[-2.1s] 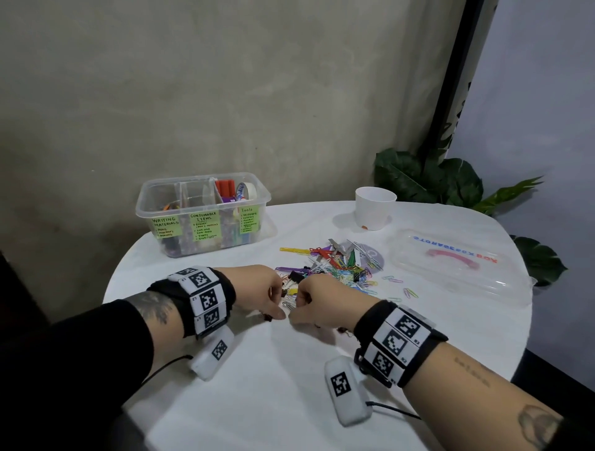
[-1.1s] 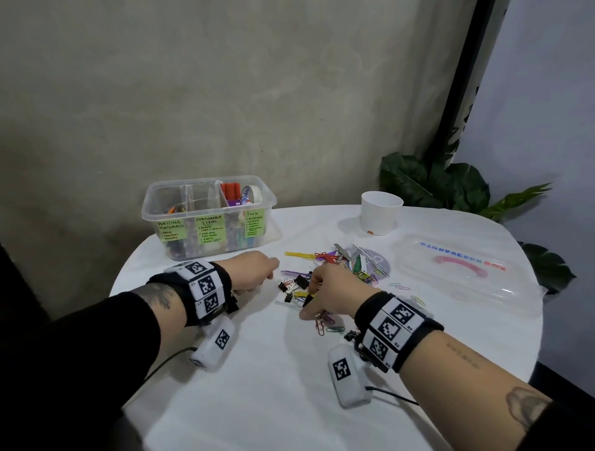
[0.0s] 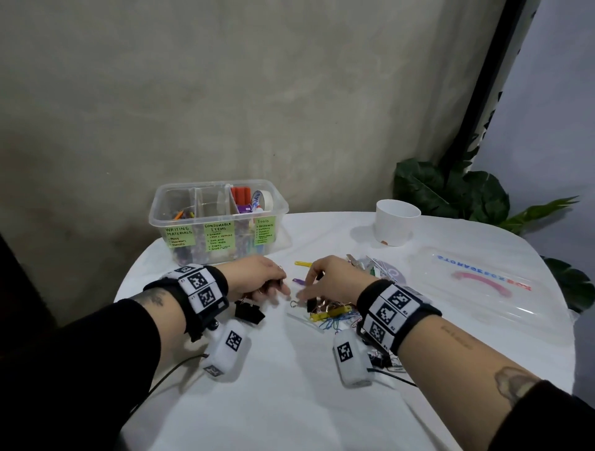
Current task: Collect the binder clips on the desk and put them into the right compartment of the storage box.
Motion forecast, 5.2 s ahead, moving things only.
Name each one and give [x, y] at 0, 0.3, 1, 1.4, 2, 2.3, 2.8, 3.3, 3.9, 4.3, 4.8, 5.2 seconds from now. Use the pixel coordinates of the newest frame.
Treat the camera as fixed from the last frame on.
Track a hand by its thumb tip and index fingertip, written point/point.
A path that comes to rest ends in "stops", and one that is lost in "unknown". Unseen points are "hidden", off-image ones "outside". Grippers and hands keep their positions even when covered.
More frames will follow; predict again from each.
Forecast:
bunch of black binder clips: [270, 286] [264, 275] [308, 274] [307, 276] [271, 257] [271, 257] [267, 239] [257, 238] [228, 198] hidden hidden hidden
left hand: [284, 275]/[285, 281] [274, 265]/[275, 268] [308, 259]/[313, 271] [311, 247]/[316, 274] [279, 190]/[293, 217] [282, 195]/[294, 227] [271, 202]/[274, 225] [227, 181]/[241, 202] [223, 177]/[227, 189] [219, 187]/[223, 194] [335, 252]/[332, 248] [381, 382]/[381, 348]
right hand: [297, 295]/[312, 291] [303, 315]/[320, 303] [323, 249]/[313, 267] [309, 236]/[311, 253] [266, 189]/[265, 196] [281, 169]/[272, 195] [292, 191]/[267, 226] [246, 215]/[243, 218] [222, 180]/[217, 188] [228, 169]/[219, 185] [341, 254]/[341, 257] [392, 370]/[391, 353]

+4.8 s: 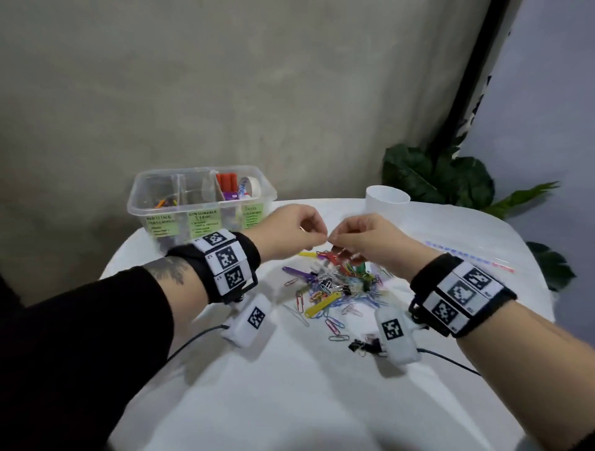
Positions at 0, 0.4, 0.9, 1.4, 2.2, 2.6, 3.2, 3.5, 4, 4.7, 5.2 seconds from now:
bunch of small black binder clips: [364, 347] [372, 343] [351, 253] [318, 274] [301, 250] [304, 252] [309, 255] [303, 244] [300, 252] [295, 264] [285, 252]
left hand: [326, 239]/[324, 236] [373, 368]/[373, 334] [353, 245]/[353, 253] [332, 256]/[322, 255] [302, 245]/[310, 245] [327, 274]/[313, 275] [304, 244]/[300, 254] [304, 234]/[310, 236] [339, 283]/[319, 279] [306, 255]/[308, 255] [285, 229]/[302, 237]
right hand: [333, 241]/[333, 244] [384, 356]/[383, 339] [407, 279]/[401, 269] [360, 270]/[366, 273] [341, 288]/[353, 284] [371, 261]/[364, 256] [349, 294]/[367, 289] [357, 255]/[351, 261] [344, 252]/[349, 265] [351, 245]/[349, 244] [286, 210]/[279, 218]

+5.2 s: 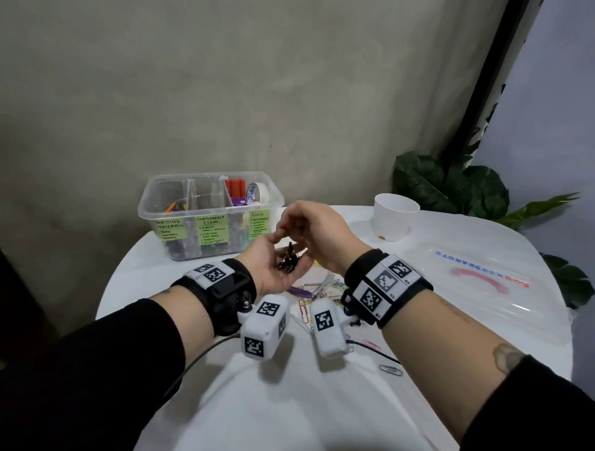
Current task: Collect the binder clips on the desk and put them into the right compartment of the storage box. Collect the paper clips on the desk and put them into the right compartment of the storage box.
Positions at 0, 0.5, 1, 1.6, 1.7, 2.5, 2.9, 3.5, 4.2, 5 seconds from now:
bunch of small black binder clips: [289, 259] [208, 167] hidden hidden hidden hidden hidden hidden hidden hidden
bunch of purple and metal paper fasteners: [302, 291] [302, 291] [302, 291] [302, 291] [325, 294] [317, 227] [324, 221] [306, 217] [318, 249] [342, 236]
left hand: [289, 236]/[306, 244] [223, 157]/[223, 179] [232, 178]/[226, 200] [302, 305]/[306, 286] [305, 301]/[305, 289] [323, 227]/[302, 236] [317, 224]/[319, 227] [325, 233]/[303, 244] [311, 260]/[297, 264] [338, 251]/[322, 252]
right hand: [291, 217]/[283, 225] [259, 222]/[250, 200] [257, 223]/[249, 195] [380, 292]/[369, 290] [356, 297]/[351, 295] [379, 250]/[380, 252] [341, 252]/[358, 252] [360, 242]/[352, 247] [340, 255]/[348, 262] [393, 232]/[394, 233]

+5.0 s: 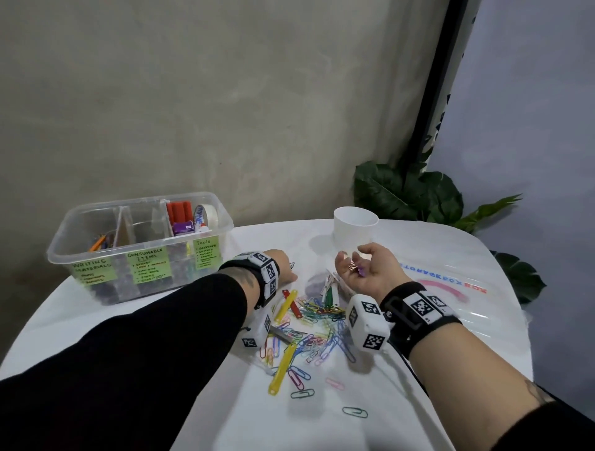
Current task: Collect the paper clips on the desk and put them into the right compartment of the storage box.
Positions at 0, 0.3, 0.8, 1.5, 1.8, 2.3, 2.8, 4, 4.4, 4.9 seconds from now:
bunch of purple and metal paper fasteners: [291, 267] [295, 259] [297, 285] [298, 280] [304, 278] [313, 276] [278, 287] [168, 215] hidden hidden
left hand: [297, 274]/[281, 275] [293, 265]/[287, 281] [304, 307]/[282, 296] [306, 266]/[313, 274] [355, 288]/[335, 277] [321, 257]/[319, 267] [276, 236]/[304, 264] [173, 211]/[166, 227] [173, 185]/[171, 221] [178, 322]/[193, 306]
right hand: [352, 251]/[353, 252] [349, 264]/[348, 265] [367, 278]/[362, 277] [357, 269]/[356, 275] [369, 269]/[364, 274] [357, 258]/[349, 258] [262, 238]/[272, 265] [203, 257]/[197, 233] [205, 254]/[197, 232] [229, 285]/[227, 279]

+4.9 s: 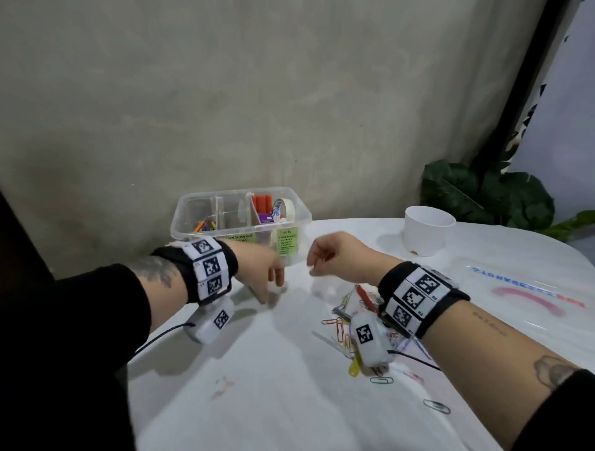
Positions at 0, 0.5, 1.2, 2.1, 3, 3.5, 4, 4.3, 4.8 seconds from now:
bunch of yellow, red and metal paper fasteners: [355, 365] [355, 365] [359, 359] [440, 294] [361, 272] [353, 289] [315, 302] [317, 300] [313, 294]
left hand: [268, 300]/[278, 288] [287, 290]/[277, 296] [351, 318]/[354, 310] [369, 280]/[346, 281] [369, 278]/[366, 287] [354, 284]/[368, 288] [319, 286]/[321, 291] [317, 268]/[329, 289] [317, 286]/[323, 290]
right hand: [312, 272]/[312, 266] [333, 353]/[337, 344] [365, 368]/[357, 357] [451, 298]/[440, 301] [396, 297]/[399, 303] [376, 287]/[365, 280] [360, 308]/[372, 308] [357, 297]/[368, 301] [305, 310]/[328, 305]

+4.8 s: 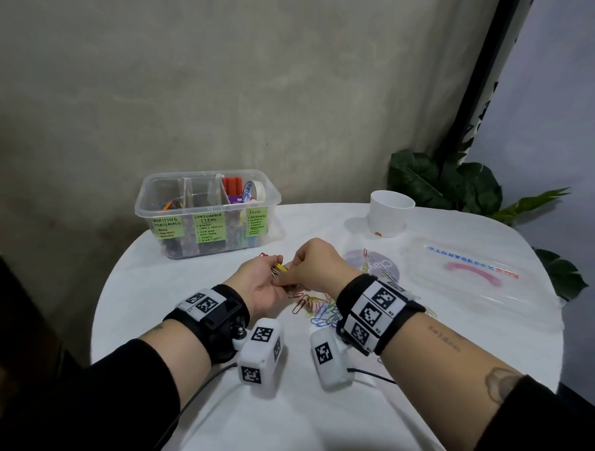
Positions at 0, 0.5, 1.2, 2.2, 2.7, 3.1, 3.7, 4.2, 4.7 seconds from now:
bunch of yellow, red and metal paper fasteners: [280, 270] [257, 271] [217, 185] hidden hidden hidden hidden hidden hidden
pile of colorful paper clips: [321, 310] [321, 310] [321, 310] [321, 310] [360, 314] [362, 316] [349, 320] [352, 319] [343, 311]
left hand: [284, 262]/[290, 265] [249, 257]/[256, 252] [212, 151]/[215, 167] [305, 231]/[312, 225] [346, 317]/[336, 292] [366, 323]/[353, 288] [311, 349]/[316, 289] [332, 344]/[336, 290] [343, 341]/[338, 305]
right hand: [272, 283]/[294, 278] [308, 293]/[311, 288] [260, 216]/[255, 201] [351, 234]/[340, 229] [365, 291]/[347, 290] [389, 326]/[390, 328] [370, 260]/[368, 255] [364, 316]/[355, 287] [350, 346]/[341, 307]

